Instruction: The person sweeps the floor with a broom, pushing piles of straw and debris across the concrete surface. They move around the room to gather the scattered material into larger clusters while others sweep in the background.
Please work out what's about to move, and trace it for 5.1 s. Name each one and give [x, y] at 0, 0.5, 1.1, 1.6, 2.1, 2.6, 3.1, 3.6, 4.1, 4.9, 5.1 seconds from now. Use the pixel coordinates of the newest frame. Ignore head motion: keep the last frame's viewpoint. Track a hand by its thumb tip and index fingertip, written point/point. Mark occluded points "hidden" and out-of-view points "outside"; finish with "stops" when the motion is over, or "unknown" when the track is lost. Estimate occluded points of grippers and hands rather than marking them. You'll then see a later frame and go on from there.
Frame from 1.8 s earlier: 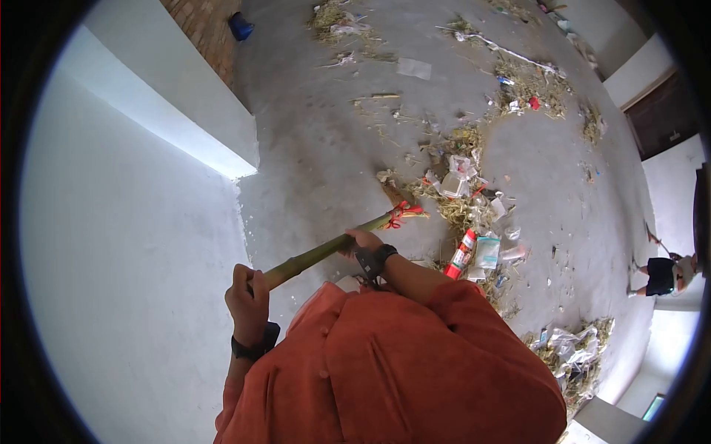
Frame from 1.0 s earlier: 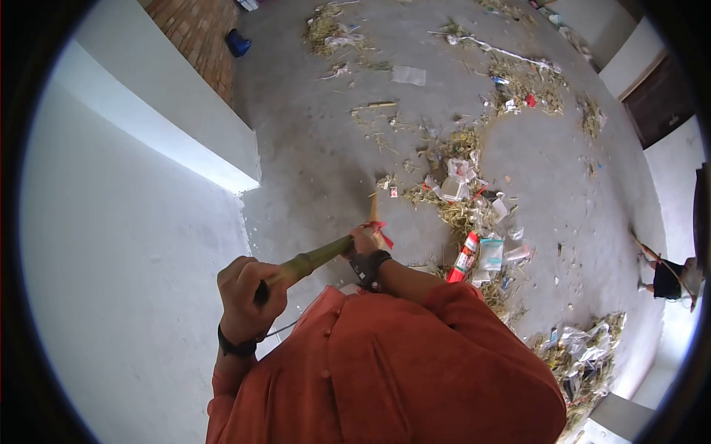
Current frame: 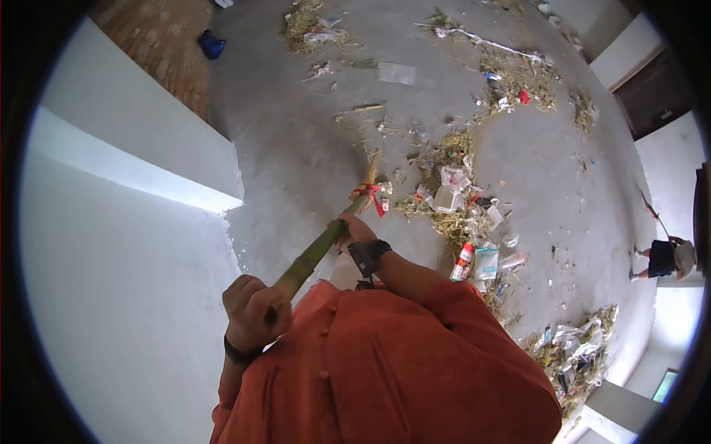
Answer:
bamboo-handled broom with red ribbon: [330, 235] [321, 174] [324, 145] [318, 152] [303, 157] [354, 171] [339, 162] [377, 183] [336, 159] [307, 167] [289, 175]
pile of straw mixed with packaging trash: [453, 194] [453, 194] [453, 194] [453, 194] [453, 194] [451, 155] [460, 157] [462, 154] [465, 185] stops
left hand: [275, 296]/[277, 293] [254, 200]/[256, 190] [266, 153]/[263, 144] [248, 164]/[247, 158] [212, 173]/[213, 163] [288, 158]/[295, 146] [206, 166]/[209, 163] [267, 169]/[272, 170] [244, 152]/[242, 153] [211, 197]/[206, 185] [269, 151]/[246, 140]
right hand: [339, 215]/[337, 217] [333, 170]/[329, 176] [332, 152]/[329, 157] [325, 157]/[324, 162] [311, 163]/[310, 169] [364, 175]/[357, 182] [350, 169]/[347, 173] [398, 183]/[389, 191] [341, 168]/[339, 175] [318, 177]/[318, 182] [296, 184]/[297, 188]

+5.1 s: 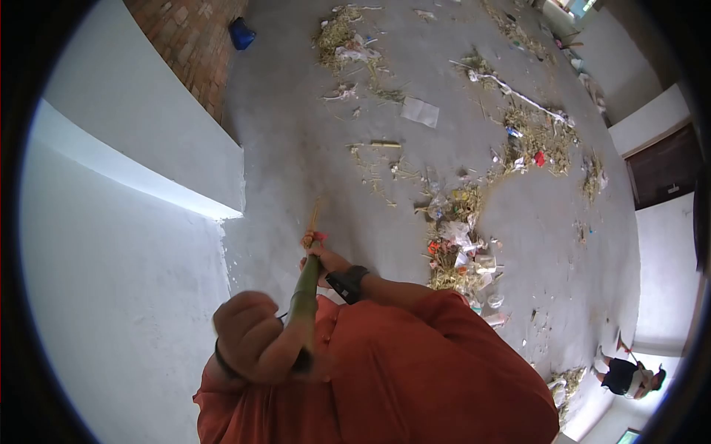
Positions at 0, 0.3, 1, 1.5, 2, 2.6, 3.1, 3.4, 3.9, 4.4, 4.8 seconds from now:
bamboo-handled broom with red ribbon: [310, 273] [326, 251] [307, 224] [304, 187] [358, 149] [325, 139] [369, 133] [331, 109] [316, 105] [293, 85] [230, 81]
short bamboo stick: [384, 144] [384, 144] [384, 144] [384, 144] [384, 144] [384, 144] [384, 144] [384, 144] [367, 79] hidden hidden
left hand: [320, 343]/[296, 328] [271, 286]/[257, 279] [210, 264]/[205, 258] [280, 170]/[270, 163] [263, 145]/[265, 147] [325, 83]/[319, 79] [278, 127]/[283, 130] [276, 87]/[262, 88] [260, 85]/[256, 79] [220, 69]/[217, 71] [181, 40]/[172, 57]
right hand: [308, 249]/[307, 253] [334, 246]/[336, 246] [329, 208]/[326, 211] [304, 195]/[306, 197] [366, 149]/[362, 158] [323, 158]/[322, 161] [379, 136]/[372, 145] [330, 125]/[329, 128] [331, 123]/[328, 128] [316, 102]/[313, 105] [244, 115]/[242, 119]

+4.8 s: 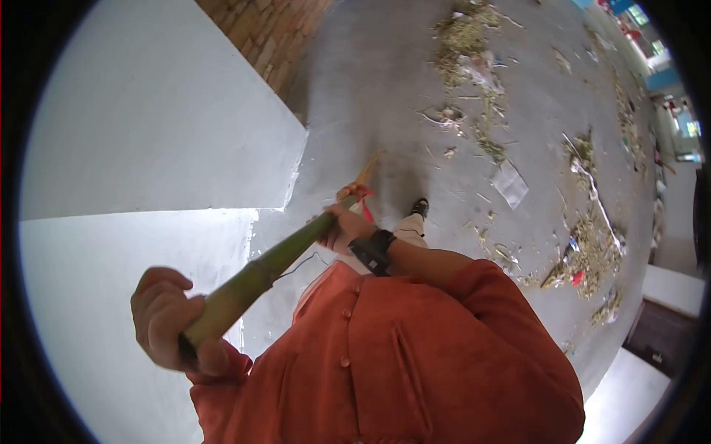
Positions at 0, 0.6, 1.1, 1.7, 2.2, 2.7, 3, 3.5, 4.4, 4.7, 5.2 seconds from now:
bamboo-handled broom with red ribbon: [318, 228] [355, 212] [379, 186] [423, 188] [481, 184] [473, 194] [498, 222] [494, 228] [485, 193] [500, 170] [488, 95]
left hand: [218, 351]/[195, 306] [311, 262]/[288, 246] [277, 252]/[274, 244] [447, 231]/[437, 218] [403, 156]/[406, 153] [470, 187]/[478, 176] [444, 181]/[446, 175] [507, 197]/[515, 195] [496, 176]/[499, 167] [457, 141]/[454, 127] [565, 104]/[574, 92]
right hand: [324, 209]/[320, 214] [346, 207]/[349, 213] [384, 171]/[382, 177] [415, 168]/[409, 174] [484, 179]/[477, 185] [465, 189]/[460, 194] [500, 222]/[495, 227] [479, 223]/[472, 227] [476, 192]/[468, 196] [498, 173]/[491, 174] [446, 94]/[441, 97]

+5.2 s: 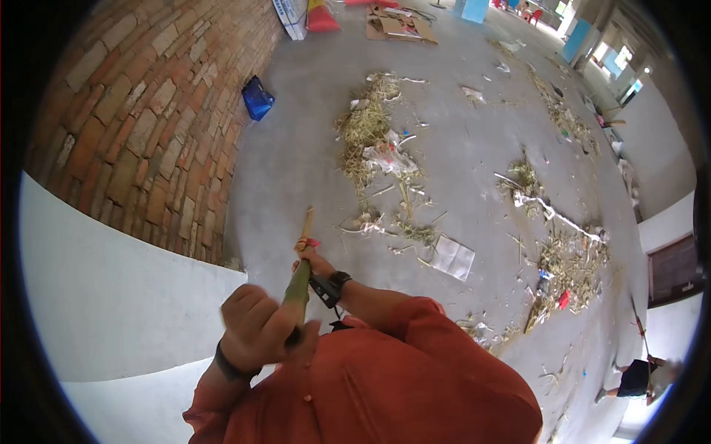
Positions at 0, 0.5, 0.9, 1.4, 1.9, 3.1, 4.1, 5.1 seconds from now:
bamboo-handled broom with red ribbon: [301, 275] [334, 249] [320, 242] [380, 270] [298, 236] [256, 193] [327, 187] [295, 159]
small clump of straw and white scraps: [369, 223] [411, 215] [418, 210] [418, 210] [418, 210] [418, 210] [426, 204] [436, 212]
left hand: [306, 317]/[295, 312] [253, 249]/[252, 247] [173, 239]/[178, 232] [286, 237]/[285, 239] [198, 235]/[198, 223] [183, 181]/[181, 174] [240, 165]/[243, 164] [277, 122]/[271, 114]
right hand: [301, 254]/[299, 257] [347, 238]/[339, 248] [326, 231]/[323, 237] [391, 261]/[384, 267] [313, 235]/[312, 240] [279, 202]/[279, 206] [356, 194]/[351, 202] [304, 176]/[301, 183]

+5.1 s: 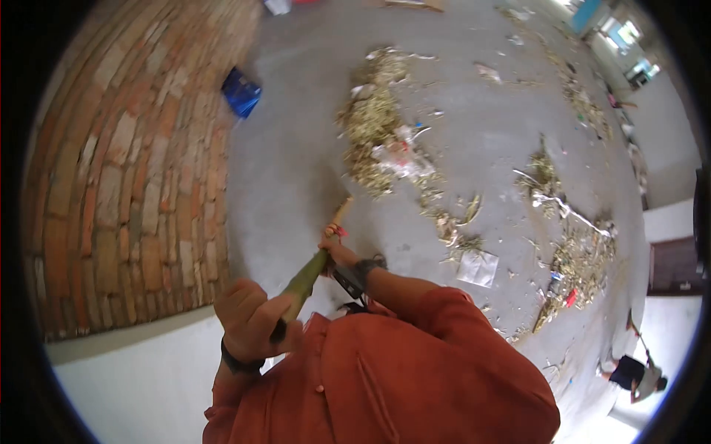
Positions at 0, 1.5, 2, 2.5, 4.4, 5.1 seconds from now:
bamboo-handled broom with red ribbon: [314, 265] [288, 156] [265, 135] [340, 115] [275, 132] [321, 136]
crumpled white and red plastic bag: [403, 157] [403, 157] [403, 157] [409, 101] [478, 170] [478, 170]
left hand: [298, 311]/[285, 301] [165, 141]/[161, 141] [223, 102]/[213, 97] [300, 59]/[296, 54] [225, 99]/[217, 84] [254, 111]/[251, 103]
right hand: [320, 242]/[318, 252] [321, 165]/[318, 172] [277, 146]/[278, 156] [349, 142]/[349, 146] [294, 142]/[295, 140] [343, 144]/[338, 150]

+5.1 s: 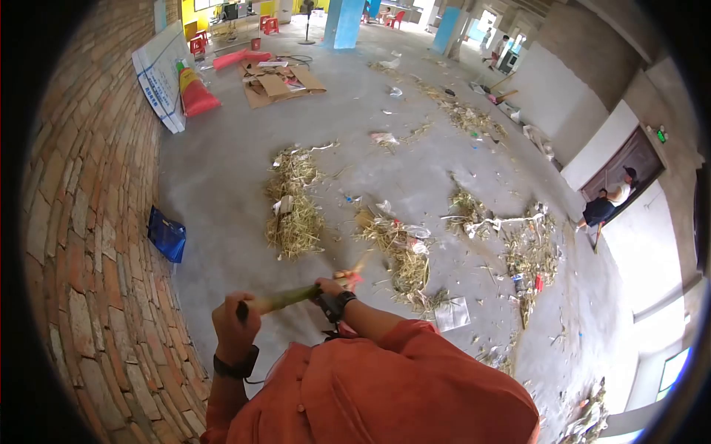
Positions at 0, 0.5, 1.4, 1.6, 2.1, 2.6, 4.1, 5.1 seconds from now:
bamboo-handled broom with red ribbon: [304, 293] [294, 302] [235, 227] [251, 199] [273, 186] [212, 174] [254, 198] [230, 194]
large pile of straw: [294, 203] [294, 203] [294, 203] [275, 140] [285, 137] [291, 136] [291, 136] [276, 138]
left hand: [255, 308]/[248, 301] [195, 338]/[193, 331] [220, 197]/[214, 181] [219, 174]/[214, 165] [206, 169]/[205, 162] [197, 144]/[194, 131] [217, 155]/[214, 142] [167, 180]/[166, 171]
right hand: [311, 282]/[309, 289] [312, 281]/[308, 289] [239, 243]/[239, 250] [261, 216]/[261, 224] [300, 201]/[297, 206] [221, 198]/[220, 203] [270, 224]/[270, 230] [253, 205]/[253, 213]

